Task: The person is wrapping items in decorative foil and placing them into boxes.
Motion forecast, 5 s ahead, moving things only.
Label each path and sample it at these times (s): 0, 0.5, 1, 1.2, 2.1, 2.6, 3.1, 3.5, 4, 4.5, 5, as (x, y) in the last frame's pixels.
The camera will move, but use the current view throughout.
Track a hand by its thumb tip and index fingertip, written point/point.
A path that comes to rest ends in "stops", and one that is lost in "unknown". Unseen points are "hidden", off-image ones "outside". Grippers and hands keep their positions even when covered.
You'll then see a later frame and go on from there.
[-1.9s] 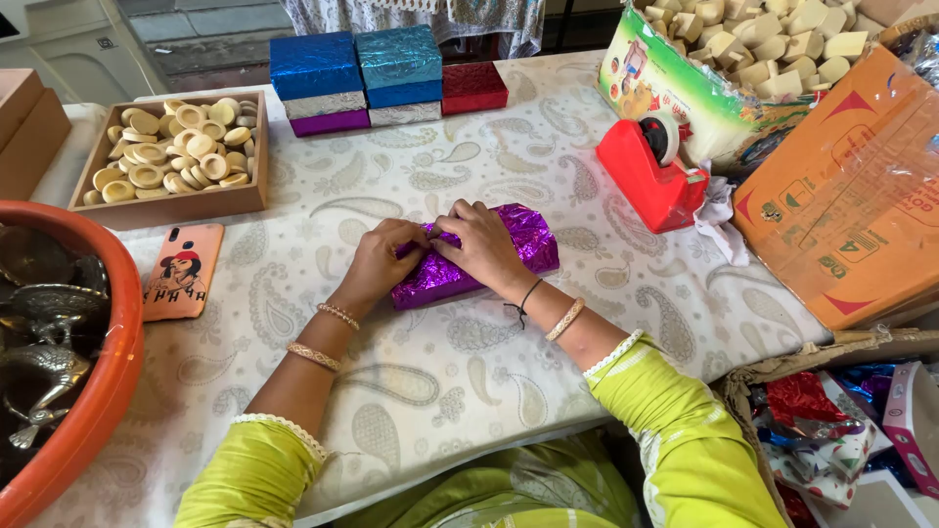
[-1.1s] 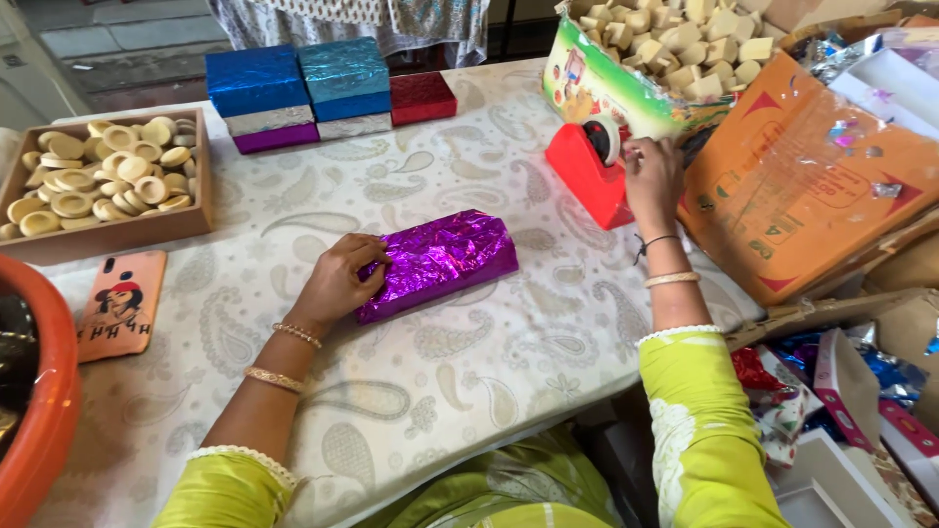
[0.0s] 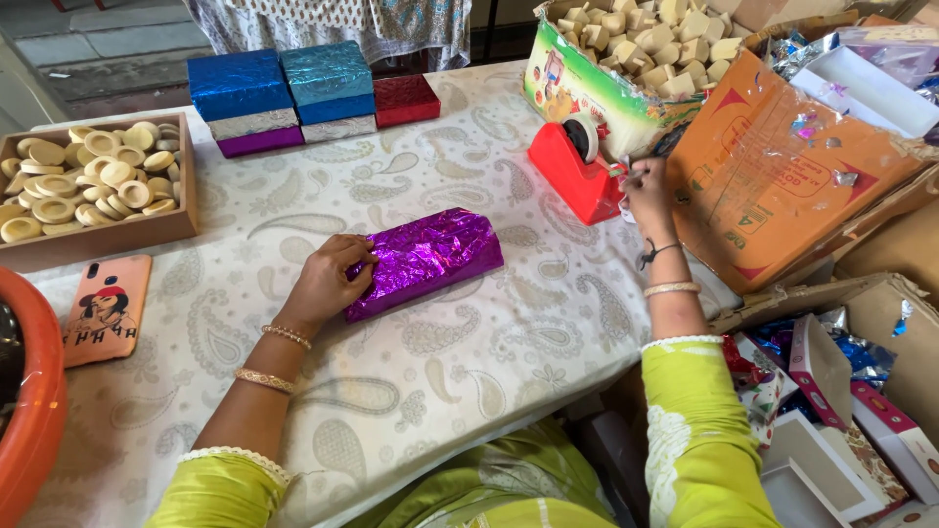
box wrapped in purple foil: (423, 261) (424, 261) (422, 266) (424, 264) (423, 265) (418, 266) (426, 259) (413, 255) (415, 230) (419, 213) (426, 224)
left hand: (370, 266)/(372, 258) (371, 269)/(374, 257) (371, 273)/(375, 259) (369, 274)/(375, 260) (370, 277)/(375, 262) (372, 272)/(376, 253) (383, 253)/(377, 248) (385, 253)/(373, 227) (410, 252)/(377, 235) (425, 254)/(373, 188) (424, 233)/(376, 174)
right hand: (623, 180)/(632, 168) (601, 189)/(604, 191) (383, 245)/(389, 244) (380, 249)/(388, 246) (383, 253)/(388, 227) (397, 257)/(389, 235) (461, 213)/(467, 218) (460, 276)/(484, 277) (435, 218)/(451, 213) (441, 204)/(443, 170) (442, 198)/(443, 168)

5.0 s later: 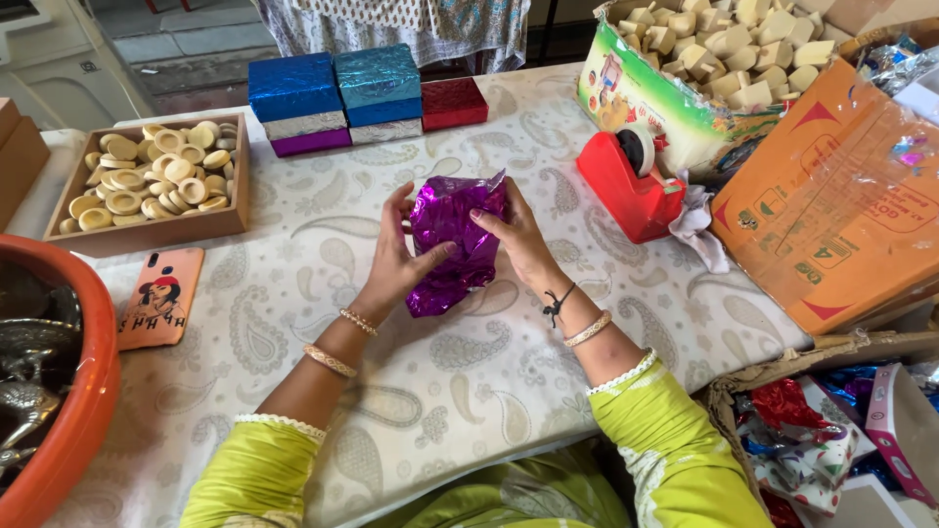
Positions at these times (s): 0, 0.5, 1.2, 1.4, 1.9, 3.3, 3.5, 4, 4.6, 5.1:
left hand: (454, 248)/(410, 185) (428, 216)/(435, 203) (435, 202)/(411, 198) (442, 226)/(431, 213) (438, 218)/(411, 211) (456, 218)/(449, 204) (455, 215)/(450, 201) (457, 212)/(441, 185) (458, 218)/(476, 209) (464, 213)/(473, 197)
right hand: (474, 213)/(479, 181) (473, 215)/(480, 192) (472, 217)/(476, 192) (472, 217)/(476, 193) (473, 217)/(475, 193) (471, 220)/(478, 200) (476, 210)/(489, 188) (498, 187)/(513, 179) (494, 190)/(517, 166) (487, 199)/(502, 174)

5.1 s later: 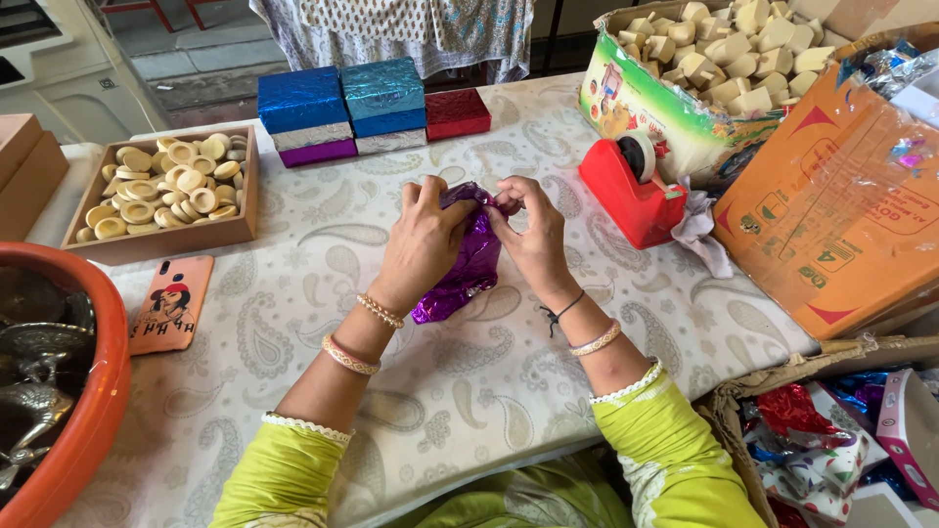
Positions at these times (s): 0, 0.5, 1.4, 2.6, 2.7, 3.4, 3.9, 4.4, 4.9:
box wrapped in purple foil: (467, 252) (465, 257) (452, 250) (448, 248) (447, 248) (452, 249) (463, 249) (455, 234) (451, 227)
left hand: (465, 222)/(474, 205) (463, 224)/(468, 192) (438, 217)/(433, 191) (429, 201)/(412, 197) (429, 200)/(410, 189) (428, 231)/(425, 220) (457, 251)/(448, 234) (472, 262)/(454, 222) (481, 266)/(456, 225)
right hand: (488, 208)/(502, 183) (488, 214)/(482, 193) (479, 230)/(461, 216) (473, 233)/(439, 216) (471, 233)/(438, 217) (470, 230)/(448, 209) (484, 214)/(472, 199) (458, 192)/(457, 156) (447, 182)/(443, 174)

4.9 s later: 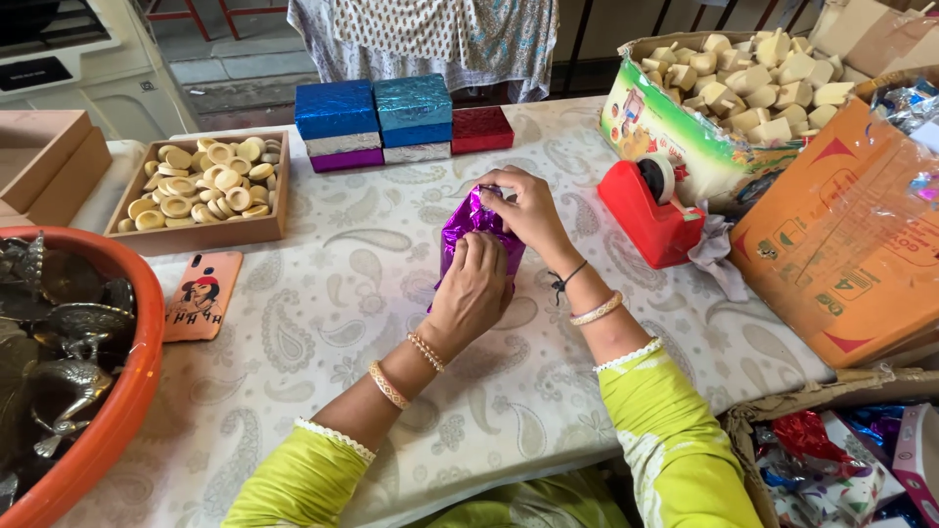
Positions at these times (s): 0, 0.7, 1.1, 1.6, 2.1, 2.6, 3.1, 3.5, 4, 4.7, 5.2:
box wrapped in purple foil: (481, 239) (483, 256) (481, 256) (484, 262) (483, 264) (485, 267) (487, 271) (487, 270) (484, 268) stops
left hand: (508, 278)/(487, 237) (452, 223)/(456, 196) (456, 211)/(456, 194) (461, 211)/(462, 206) (461, 218)/(469, 216) (472, 225)/(469, 215) (468, 241)/(471, 238) (474, 254)/(467, 254) (459, 266)/(472, 240) (477, 277)/(484, 232) (479, 276)/(486, 230)
right hand: (480, 195)/(476, 188) (492, 223)/(503, 194) (502, 204)/(489, 184) (498, 209)/(488, 197) (493, 210)/(496, 203) (491, 221)/(488, 211) (500, 236)/(499, 228) (504, 253)/(496, 235) (503, 246)/(500, 237) (502, 239)/(509, 228) (690, 201)/(700, 200)

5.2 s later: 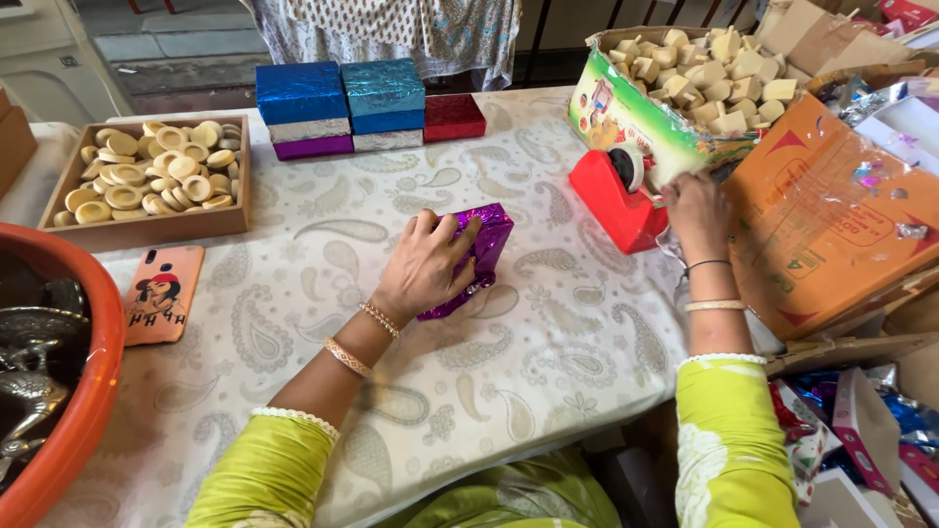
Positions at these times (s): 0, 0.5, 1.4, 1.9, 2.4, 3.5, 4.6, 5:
box wrapped in purple foil: (469, 257) (468, 256) (467, 256) (469, 257) (468, 257) (468, 259) (463, 253) (423, 203)
left hand: (469, 262)/(476, 217) (467, 261)/(475, 217) (463, 262)/(474, 217) (463, 266)/(472, 215) (465, 273)/(465, 228) (465, 269)/(462, 214) (472, 233)/(452, 184) (378, 182)/(367, 172)
right hand: (663, 187)/(671, 185) (659, 188)/(661, 187) (665, 196)/(672, 189) (648, 226)/(648, 226) (489, 209)/(495, 213) (479, 225)/(480, 206) (485, 207)/(476, 190) (429, 276)/(430, 302)

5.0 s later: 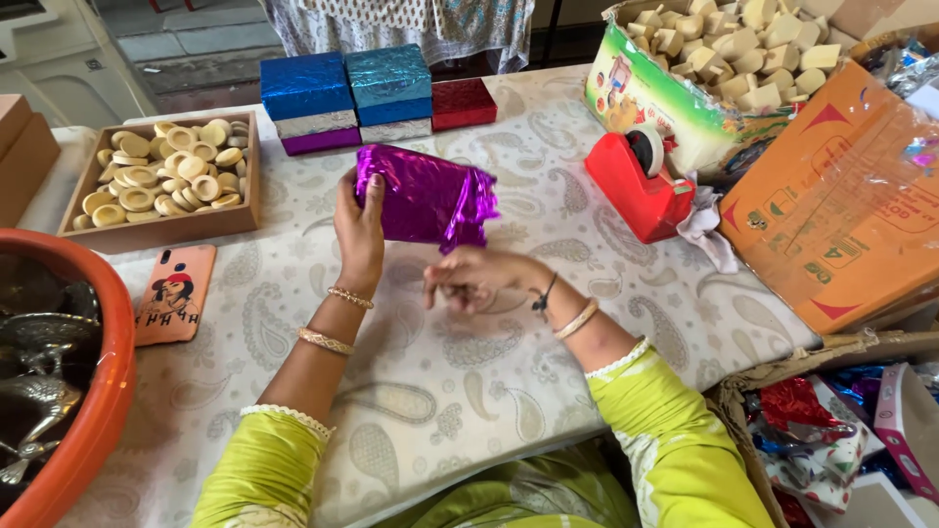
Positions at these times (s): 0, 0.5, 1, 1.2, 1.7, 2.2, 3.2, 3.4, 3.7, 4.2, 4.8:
box wrapped in purple foil: (425, 198) (447, 183) (454, 228) (454, 232) (457, 234) (458, 234) (460, 231) (461, 231) (460, 229) (457, 227) (426, 226)
left hand: (377, 178)/(368, 167) (404, 220)/(405, 214) (433, 232)/(421, 188) (437, 230)/(426, 191) (439, 238)/(431, 201) (450, 226)/(436, 205) (445, 224)/(431, 204) (439, 225)/(432, 206) (441, 225)/(432, 205) (440, 225)/(431, 204) (403, 209)/(397, 203)
right hand: (431, 276)/(434, 301) (456, 209)/(464, 182) (475, 245)/(465, 210) (479, 256)/(464, 213) (478, 240)/(460, 199) (471, 199)/(469, 190) (498, 169)/(482, 171) (480, 186)/(486, 168) (483, 185)/(497, 166) (478, 201)/(499, 179) (463, 200)/(464, 174)

